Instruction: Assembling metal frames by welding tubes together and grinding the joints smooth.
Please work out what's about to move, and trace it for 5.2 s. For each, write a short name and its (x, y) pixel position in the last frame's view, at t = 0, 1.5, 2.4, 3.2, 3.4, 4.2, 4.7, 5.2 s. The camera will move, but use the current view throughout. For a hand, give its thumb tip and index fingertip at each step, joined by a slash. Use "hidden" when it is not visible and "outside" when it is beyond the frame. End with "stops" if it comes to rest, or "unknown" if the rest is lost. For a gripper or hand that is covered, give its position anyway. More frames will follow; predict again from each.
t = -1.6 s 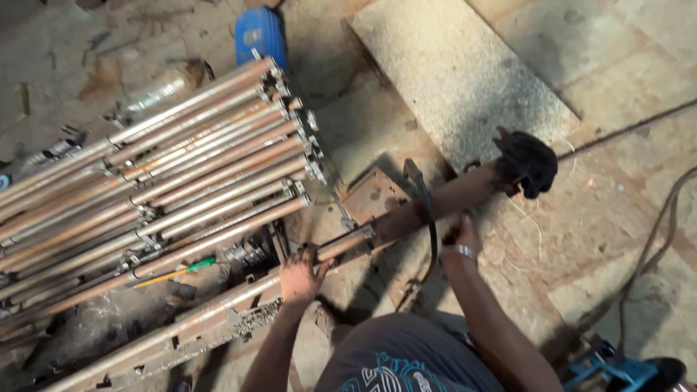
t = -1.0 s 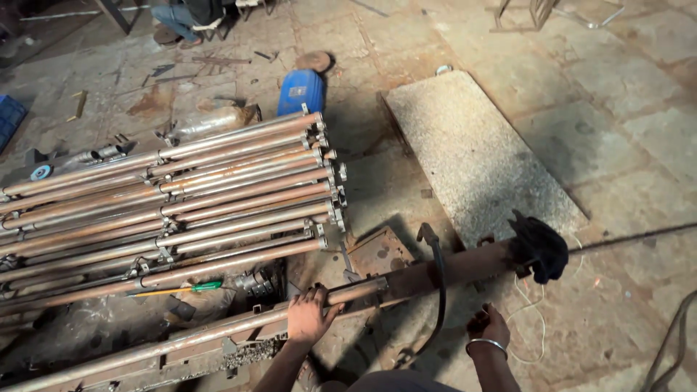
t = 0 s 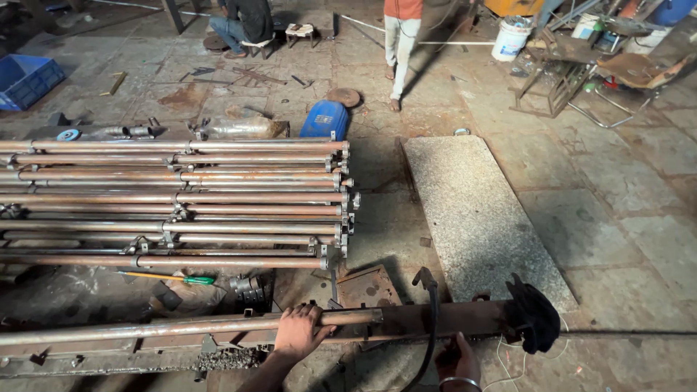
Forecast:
teal angle grinder: hidden (379, 49) (379, 49) (388, 194) (419, 212) (478, 319) (405, 297) (414, 308)
long steel tube: (191, 327) (195, 322) (199, 318) (199, 318) (199, 318) (199, 318) (199, 318) (226, 316)
left hand: (334, 329)/(316, 315) (340, 321)/(323, 307) (346, 298)/(332, 289) (370, 309)/(365, 299) (427, 286)/(416, 254) outside/(449, 356) (411, 384)/(397, 357) (307, 327)/(283, 317)
right hand: (461, 334)/(456, 338) (459, 283)/(450, 283) (415, 219)/(425, 207) (419, 225)/(430, 199) (435, 255)/(462, 236) (555, 349)/(520, 319) (443, 297)/(437, 295) (432, 330)/(440, 313)

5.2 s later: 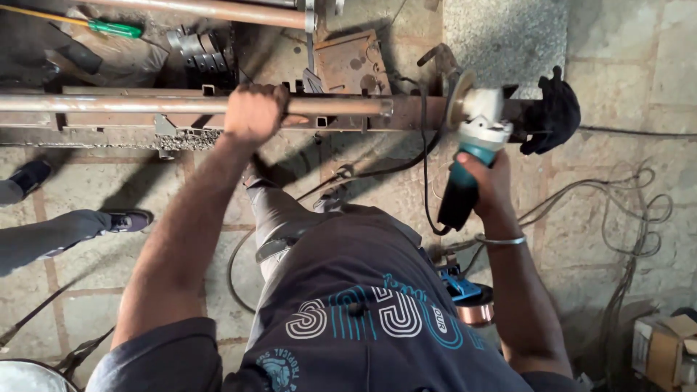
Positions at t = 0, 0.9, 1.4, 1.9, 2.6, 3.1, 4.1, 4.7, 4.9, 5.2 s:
teal angle grinder: (475, 147) (421, 151) (423, 158) (420, 148) (424, 156) (420, 148) (421, 152) (421, 154) (421, 155) (429, 160)
long steel tube: (196, 105) (211, 106) (216, 105) (219, 107) (219, 102) (226, 100) (221, 102) (225, 104) (225, 104) (221, 94)
left hand: (306, 122)/(272, 103) (310, 129)/(277, 109) (310, 130)/(275, 111) (310, 132)/(276, 112) (310, 129)/(278, 108) (311, 126)/(277, 106) (311, 128)/(276, 111) (310, 116)/(273, 126) (312, 112)/(280, 125) (307, 117)/(281, 95)
right hand: (461, 157)/(474, 138) (403, 180)/(436, 151) (404, 190)/(436, 166) (402, 181)/(435, 154) (402, 188)/(436, 165) (399, 182)/(432, 156) (396, 183)/(430, 163) (392, 182)/(426, 163) (393, 184)/(426, 165) (397, 193)/(429, 172)

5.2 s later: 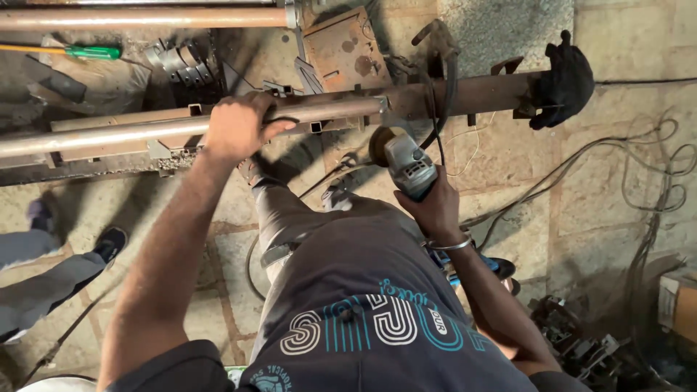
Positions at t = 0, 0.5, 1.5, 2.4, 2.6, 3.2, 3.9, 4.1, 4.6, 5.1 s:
teal angle grinder: (414, 174) (446, 158) (473, 161) (454, 162) (433, 165) (410, 166) (410, 166) (409, 167) (410, 170) (416, 161)
long steel tube: (194, 126) (181, 125) (171, 128) (180, 124) (184, 124) (194, 120) (197, 123) (197, 122) (197, 121) (194, 127)
left hand: (294, 128)/(265, 107) (337, 134)/(307, 105) (373, 127)/(345, 72) (316, 124)/(293, 87) (289, 124)/(254, 100) (298, 127)/(260, 111) (297, 128)/(258, 112) (298, 128)/(258, 113) (296, 128)/(257, 111) (290, 121)/(264, 119)
right hand: (396, 194)/(428, 169) (426, 173)/(444, 150) (453, 171)/(472, 151) (430, 177)/(453, 153) (410, 182)/(444, 159) (392, 186)/(428, 165) (392, 185)/(428, 163) (392, 186)/(428, 164) (392, 192)/(426, 168) (396, 182)/(433, 159)

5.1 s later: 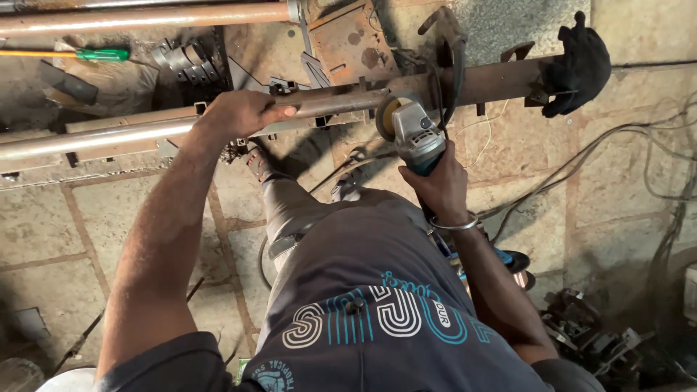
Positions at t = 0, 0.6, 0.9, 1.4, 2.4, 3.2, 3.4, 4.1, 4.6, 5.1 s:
teal angle grinder: (420, 148) (433, 158) (458, 147) (475, 152) (476, 149) (452, 149) (444, 151) (474, 136) (468, 105) (365, 84)
left hand: (290, 113)/(265, 113) (285, 102)/(260, 110) (375, 111)/(348, 70) (392, 88)/(370, 63) (382, 89)/(379, 68) (313, 103)/(290, 71) (290, 122)/(262, 87) (374, 172)/(362, 142) (427, 203)/(421, 158) (379, 144)/(368, 115)
right hand: (401, 171)/(438, 145) (411, 176)/(445, 152) (431, 161)/(460, 137) (449, 163)/(478, 141) (449, 163)/(478, 139) (430, 168)/(457, 140) (423, 168)/(452, 141) (454, 147)/(467, 123) (467, 101)/(465, 91) (388, 98)/(389, 72)

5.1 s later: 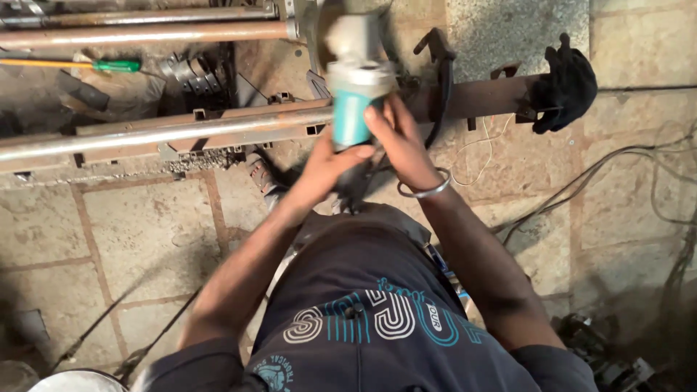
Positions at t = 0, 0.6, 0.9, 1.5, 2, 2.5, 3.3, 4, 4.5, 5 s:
teal angle grinder: (355, 96) (227, 66) (231, 70) (235, 86) (314, 88) outside (178, 101) (107, 78) stops
left hand: (367, 154)/(359, 126) (261, 104)/(234, 91) (265, 111)/(239, 97) (271, 121)/(230, 97) (365, 126)/(336, 118) (461, 64)/(396, 12) (177, 204)/(156, 190) (209, 162)/(200, 147) (346, 138)/(366, 93) (349, 139)/(348, 108)
right hand: (376, 110)/(379, 86) (385, 125)/(384, 105) (398, 121)/(403, 103) (421, 106)/(428, 97) (384, 149)/(380, 130) (379, 22)/outside (196, 119)/(208, 89) (229, 140)/(222, 121) (412, 151)/(411, 146) (428, 93)/(435, 87)

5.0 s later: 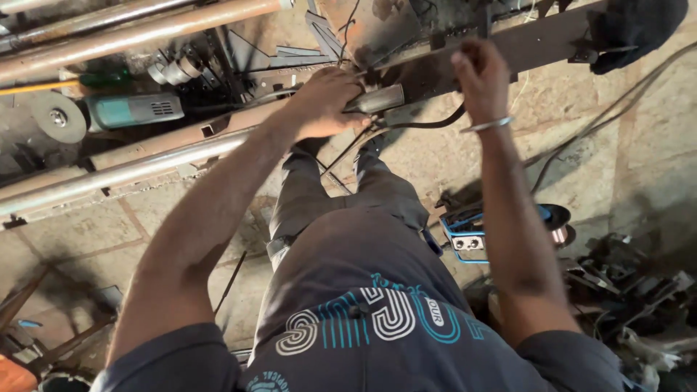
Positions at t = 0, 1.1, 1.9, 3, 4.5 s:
long steel tube: (205, 149) (201, 132) (330, 141) (340, 137) (337, 139)
black MIG welding torch: hidden (474, 40) (449, 202) (426, 181) (421, 182)
left hand: (369, 127)/(362, 92) (378, 111)/(394, 88) (396, 111)/(434, 95) (396, 106)/(436, 93) (399, 113)/(417, 100)
right hand: (455, 53)/(462, 44) (485, 32)/(488, 39) (419, 215)/(411, 208) (400, 204)/(382, 207) (396, 205)/(377, 204)

